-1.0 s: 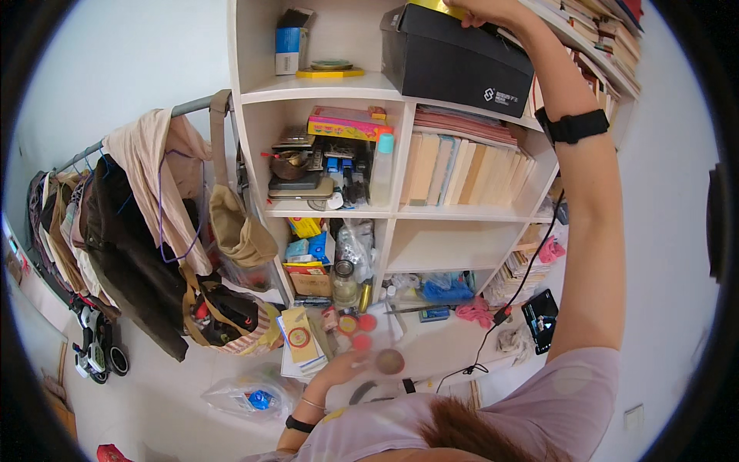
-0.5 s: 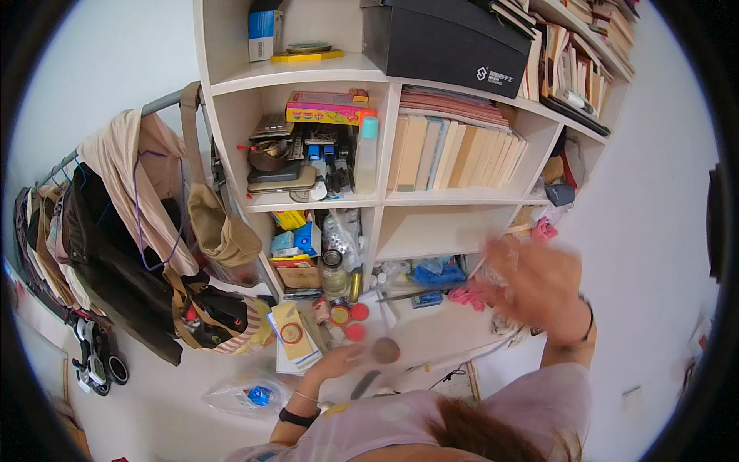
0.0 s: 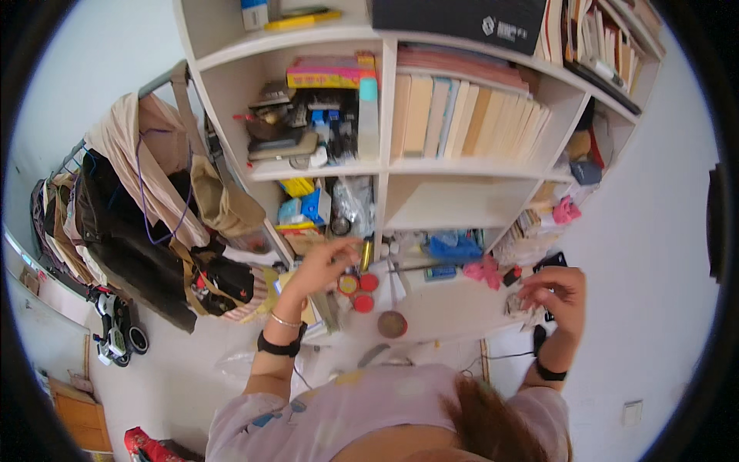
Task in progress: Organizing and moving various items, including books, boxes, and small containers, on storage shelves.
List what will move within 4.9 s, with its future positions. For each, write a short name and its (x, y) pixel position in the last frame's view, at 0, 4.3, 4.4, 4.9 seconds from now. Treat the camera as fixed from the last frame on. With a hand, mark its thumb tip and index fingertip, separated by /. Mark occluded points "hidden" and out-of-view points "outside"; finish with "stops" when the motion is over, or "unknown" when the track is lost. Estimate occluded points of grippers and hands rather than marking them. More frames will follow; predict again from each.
left hand: (355, 259)/(361, 247) (363, 356)/(360, 341) (362, 358)/(358, 343) (354, 376)/(349, 364)

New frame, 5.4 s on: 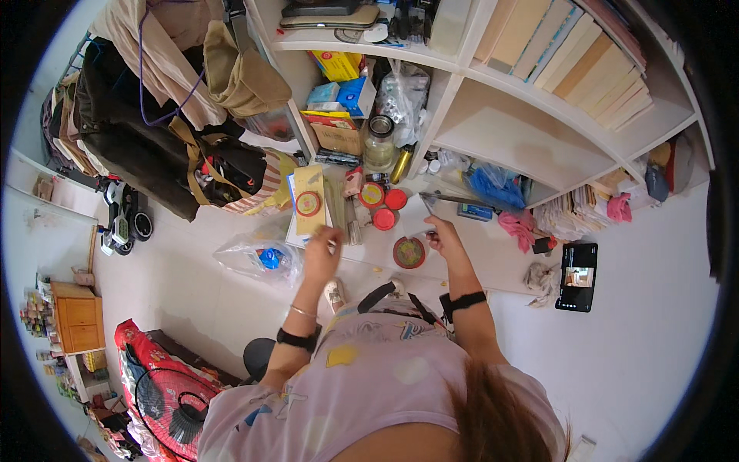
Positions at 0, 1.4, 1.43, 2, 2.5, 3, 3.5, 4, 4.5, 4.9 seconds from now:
white notepad with blue edge: (416, 216) (461, 241) stops
small round red tin with yellow label: (308, 203) (453, 247) (455, 249) (461, 248) stops
stack of receipt books with yellow cover: (315, 206) (332, 208) (330, 207) (313, 204) (313, 204) (313, 204) (313, 204) (312, 199) (316, 203) (312, 209)
large round dark red tin: (409, 252) (409, 252) (409, 252) (409, 252) (409, 252) (409, 252) (409, 252) (409, 252) (414, 255) (427, 248)
left hand: (341, 244)/(341, 233) (322, 185)/(317, 174) (314, 180)/(309, 171) (374, 214)/(369, 209) (382, 231)/(379, 222) (317, 238)/(315, 231) (306, 246)/(305, 240) (334, 224)/(291, 204) (332, 215)/(287, 200) (299, 200)/(305, 203)
right hand: (427, 220)/(428, 226) (446, 252)/(452, 247) (448, 252)/(455, 247) (428, 245)/(433, 230) (409, 214)/(407, 206) (333, 43)/(332, 37) (328, 55)/(326, 37) (432, 222)/(440, 198) (409, 259)/(414, 233) (375, 263)/(379, 245)

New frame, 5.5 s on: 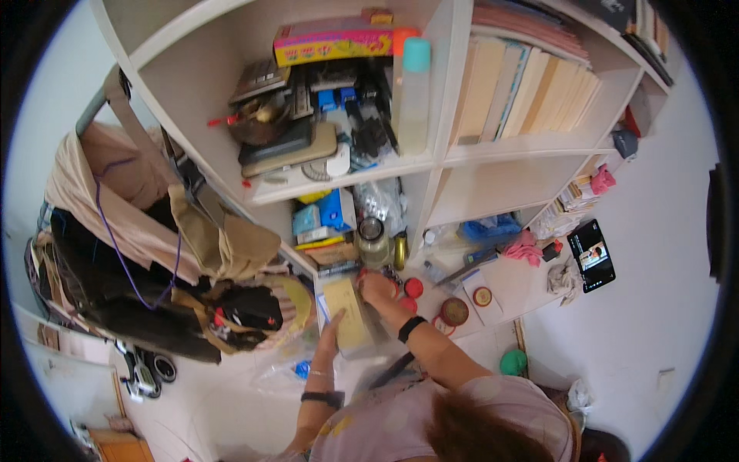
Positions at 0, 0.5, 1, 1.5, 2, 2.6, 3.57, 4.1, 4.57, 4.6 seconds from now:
stack of receipt books with yellow cover: (345, 315) (339, 302) (346, 316) (346, 310) (344, 317) (344, 319) (345, 317) (347, 321) (360, 314) (358, 316)
small red and white box: (363, 281) (358, 324) (605, 160) (590, 117) stops
left hand: (342, 313)/(346, 307) (369, 318)/(364, 307) (326, 318)/(333, 315) (353, 320)/(360, 315) (345, 337)/(343, 331) (345, 348)/(333, 333) (340, 314)/(344, 309) (344, 322)/(349, 318) (358, 318)/(363, 313) (356, 318)/(361, 314)
right hand: (362, 285)/(367, 282) (365, 337)/(369, 318) (590, 176)/(602, 161) (579, 127)/(588, 136) (506, 260)/(513, 265) (376, 344)/(375, 329) (349, 322)/(362, 321) (356, 338)/(370, 319) (376, 322)/(379, 314) (374, 322)/(378, 314)

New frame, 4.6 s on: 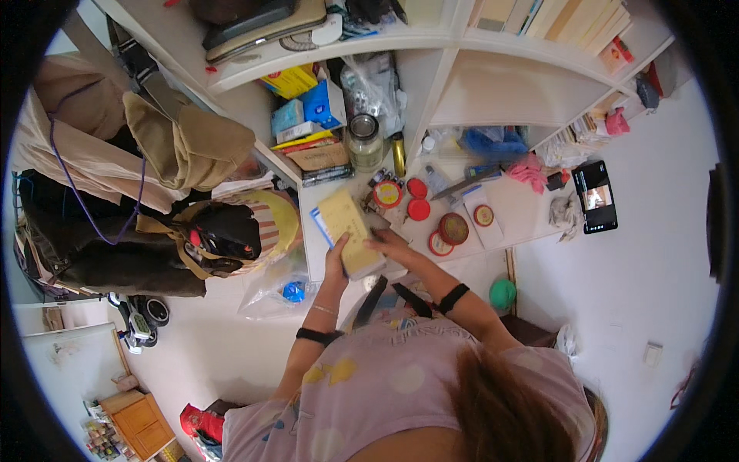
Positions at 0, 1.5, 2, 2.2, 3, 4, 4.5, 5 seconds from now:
stack of receipt books with yellow cover: (349, 232) (343, 242) (335, 241) (343, 238) (337, 237) (332, 242) stops
left hand: (346, 235)/(352, 230) (331, 258)/(314, 247) (337, 257)/(312, 242) (340, 254)/(316, 242) (314, 252)/(305, 240) (328, 255)/(319, 242) (331, 253)/(302, 242) (338, 247)/(300, 224)
right hand: (366, 239)/(370, 230) (358, 265)/(382, 227) (349, 272)/(365, 235) (354, 261)/(376, 234) (346, 263)/(367, 237) (359, 260)/(367, 244) (388, 227)/(399, 215) (398, 246)/(401, 224)

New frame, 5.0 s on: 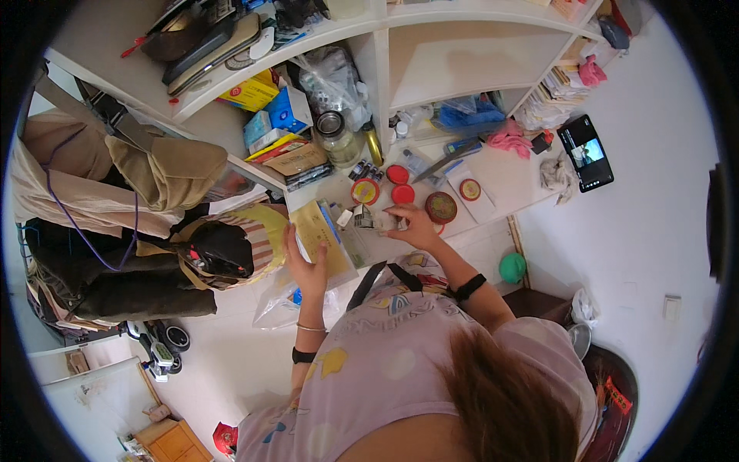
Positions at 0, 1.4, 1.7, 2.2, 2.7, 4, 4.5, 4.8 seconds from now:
worn beige carton: (376, 218) (312, 246) (326, 245) (302, 229) hidden hidden hidden hidden
small white box with barcode: hidden (381, 223) (371, 217) (370, 221) (399, 225) (459, 186) (459, 183) (474, 177)
left hand: (326, 243)/(287, 226) (307, 247)/(288, 233) (324, 246)/(306, 230) (300, 229)/(283, 203) unknown
right hand: (387, 233)/(387, 210) (390, 229)/(384, 214) (378, 224)/(371, 210) (364, 234)/(362, 216) (403, 239)/(403, 218) (464, 193)/(464, 180) (463, 189)/(463, 177) (475, 186)/(477, 176)

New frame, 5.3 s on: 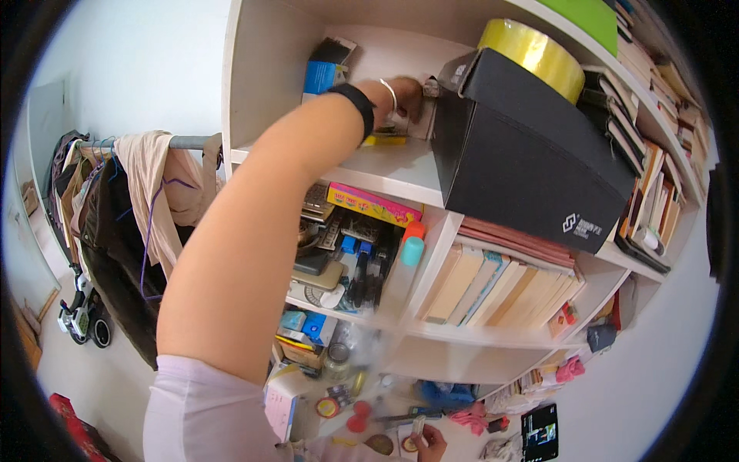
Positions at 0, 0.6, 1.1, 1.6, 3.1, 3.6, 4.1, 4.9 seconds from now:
small white box with barcode: (418, 430) (408, 387) (400, 163) (420, 123) hidden hidden hidden hidden
small dark blue and white box: hidden (417, 416) (390, 414) (408, 417) hidden hidden hidden hidden
left hand: (412, 127)/(408, 117) (403, 358)/(382, 318) (397, 152)/(409, 133) (420, 117)/(423, 108) unknown
right hand: (418, 436)/(422, 428) (391, 404)/(428, 386) (373, 408)/(388, 395) (397, 411)/(402, 404) unknown

